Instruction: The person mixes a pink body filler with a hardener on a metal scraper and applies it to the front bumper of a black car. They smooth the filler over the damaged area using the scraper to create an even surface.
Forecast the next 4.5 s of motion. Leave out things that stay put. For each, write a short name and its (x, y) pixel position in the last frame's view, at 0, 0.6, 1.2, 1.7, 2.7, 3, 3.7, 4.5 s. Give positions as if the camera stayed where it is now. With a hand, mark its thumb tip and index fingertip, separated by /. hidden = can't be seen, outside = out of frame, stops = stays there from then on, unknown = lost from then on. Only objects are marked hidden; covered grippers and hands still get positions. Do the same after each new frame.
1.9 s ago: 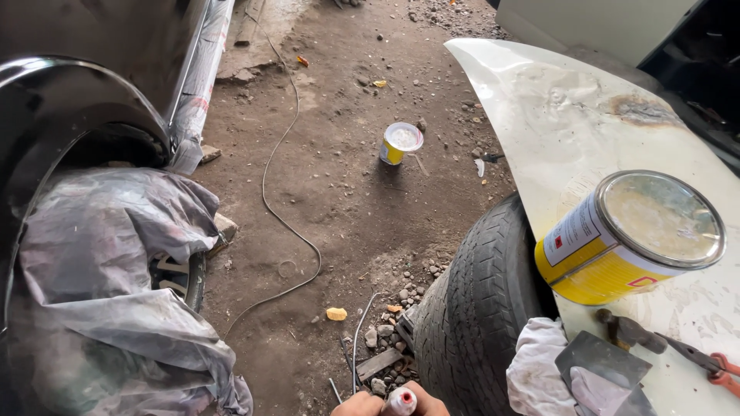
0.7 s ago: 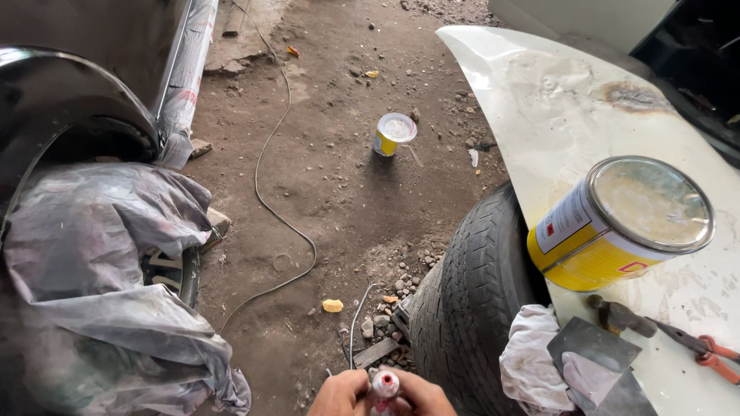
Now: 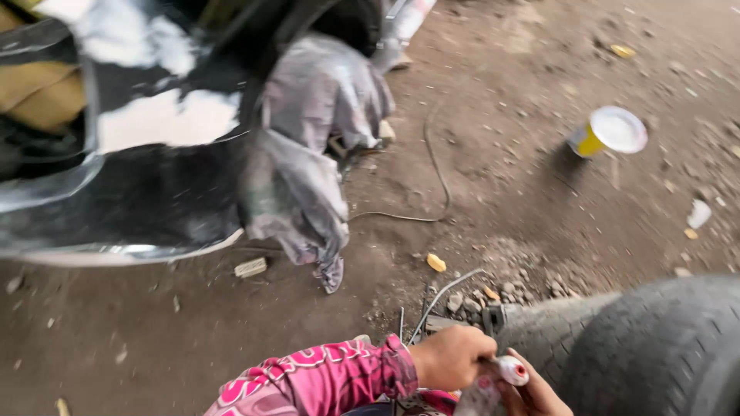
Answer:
hardener tube with red tip: (486, 391) (472, 382) (471, 387) (480, 385) (481, 387) (482, 384) (480, 387) outside
left hand: (484, 366)/(485, 359) (473, 354)/(471, 349) (480, 359)/(501, 339) (489, 354)/(495, 351) (491, 363)/(494, 357) (489, 350)/(486, 345) (490, 355)/(491, 349) outside/(616, 406)
right hand: (502, 380)/(512, 354) (496, 363)/(498, 341) (496, 366)/(493, 355) (507, 366)/(520, 334) (506, 357)/(507, 343) (512, 363)/(526, 334) (512, 364)/(511, 340) outside

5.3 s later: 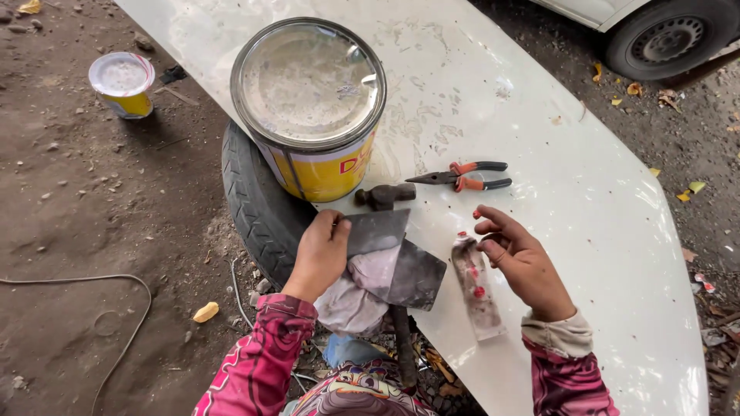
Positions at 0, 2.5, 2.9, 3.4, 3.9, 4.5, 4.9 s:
metal scraper with pink filler blob: (372, 245) outside outside outside outside outside outside
plain metal scraper: (417, 277) (176, 299) outside outside outside outside outside
left hand: (346, 221)/(341, 219) outside outside outside outside outside outside
right hand: (484, 245)/(480, 211) (183, 328)/(163, 328) outside outside outside outside outside

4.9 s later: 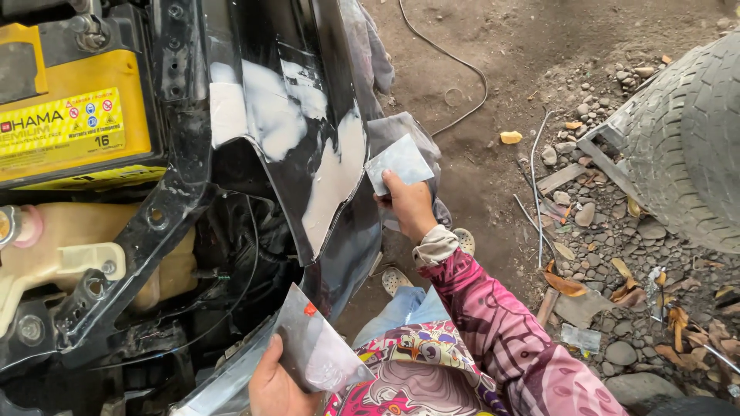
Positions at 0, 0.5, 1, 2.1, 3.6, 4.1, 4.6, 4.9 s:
metal scraper with pink filler blob: (314, 344) (301, 338) (319, 280) (325, 284) (431, 284) (434, 285) (465, 335) (452, 295)
plain metal scraper: (399, 165) (424, 231) (462, 259) (341, 320) (512, 332) (538, 284) (484, 312) (530, 344)
left hand: (275, 337)/(302, 316) (265, 337)/(282, 317) (280, 289)/(301, 270) (293, 275)/(310, 252) (405, 282)/(403, 259) (413, 296)/(407, 278) (457, 357)/(448, 323) (424, 295)/(428, 272)
right hand: (386, 172)/(382, 177) (435, 243)/(436, 235) (520, 251)/(465, 220) (361, 377)/(338, 349) (523, 375)/(493, 336) (537, 323)/(516, 286) (502, 355)/(480, 343) (563, 402)/(533, 369)

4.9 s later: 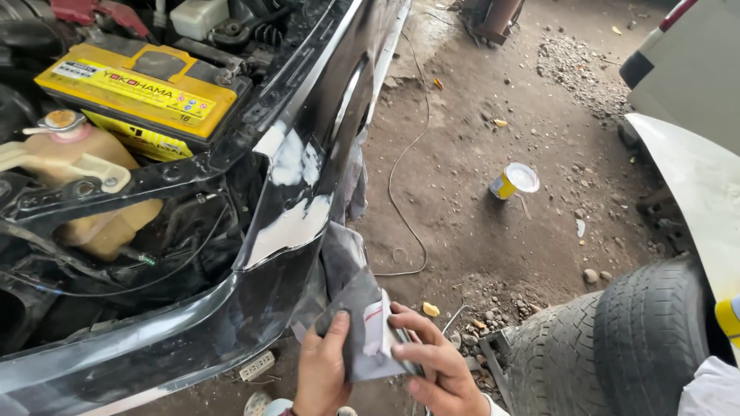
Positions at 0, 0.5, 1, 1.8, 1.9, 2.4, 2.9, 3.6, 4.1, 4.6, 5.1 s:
metal scraper with pink filler blob: (361, 326) (321, 323) (281, 331) (257, 339) (275, 340) (275, 322) (275, 321) (277, 336) (275, 358) (266, 354) (263, 324)
plain metal scraper: (399, 339) (367, 349) (321, 357) (315, 369) (308, 345) (278, 375) (284, 361) (292, 352) (292, 387) (296, 348) (287, 385)
left hand: (341, 315)/(350, 303) (301, 317)/(301, 311) (265, 322)/(277, 312) (228, 325)/(250, 314) (252, 343)/(261, 327) (257, 322)/(270, 309) (258, 316)/(269, 313) (263, 329)/(278, 322) (253, 333)/(266, 309) (255, 363)/(267, 337) (241, 339)/(251, 318)
right hand: (410, 390)/(396, 358) (363, 392)/(353, 361) (313, 402)/(307, 366) (304, 402)/(301, 361) (293, 387)/(293, 342) outside/(256, 395) (273, 410)/(270, 371) (272, 412)/(268, 378) outside/(284, 394) (279, 401)/(276, 361) outside/(267, 411)

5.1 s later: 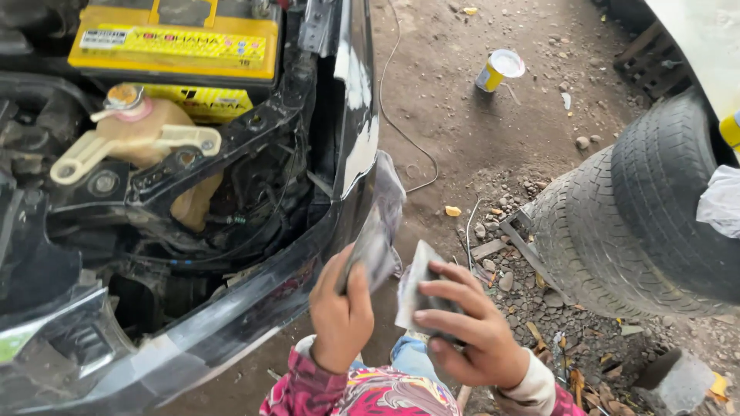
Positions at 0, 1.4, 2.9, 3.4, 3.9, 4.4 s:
metal scraper with pink filler blob: (371, 248) (369, 260) (373, 266) (366, 270) (379, 264) (370, 257)
plain metal scraper: (422, 291) (427, 275) (410, 276) (430, 287) (425, 277) (426, 285)
left hand: (357, 266)/(356, 247) (361, 265)/(351, 253) (373, 270)/(372, 251) (338, 253)/(348, 242) (369, 263)/(368, 252) (356, 255)/(356, 247)
right hand: (434, 337)/(417, 314) (423, 323)/(412, 292) (403, 326)/(388, 301) (436, 317)/(421, 288) (427, 326)/(416, 294) (421, 326)/(408, 299)

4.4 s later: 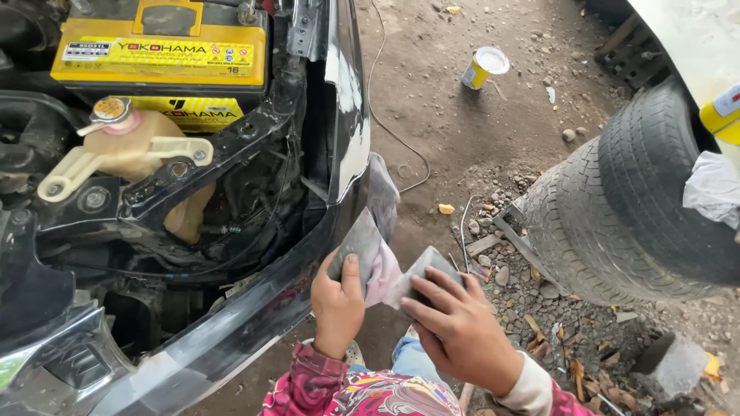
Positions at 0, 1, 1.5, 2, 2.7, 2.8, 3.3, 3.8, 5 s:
metal scraper with pink filler blob: (365, 258) (372, 257) (359, 267) (373, 272) (365, 254) (362, 253) (365, 260) (366, 263) (373, 270)
plain metal scraper: (423, 284) (413, 269) (435, 276) (406, 282) (410, 272) (417, 275) (412, 270) (406, 276) (417, 275)
left hand: (351, 256)/(351, 248) (363, 262)/(359, 251) (331, 257)/(341, 244) (363, 283)/(363, 259) (351, 254)/(352, 248) (352, 257)/(347, 245) (352, 261)/(350, 251) (354, 262)/(356, 255) (341, 258)/(354, 254)
right hand: (419, 326)/(405, 299) (414, 320)/(400, 291) (441, 309)/(422, 278) (403, 337)/(381, 311) (415, 320)/(400, 286) (416, 323)/(399, 293) (414, 318)/(399, 291) (418, 323)/(399, 293) (436, 315)/(416, 284)

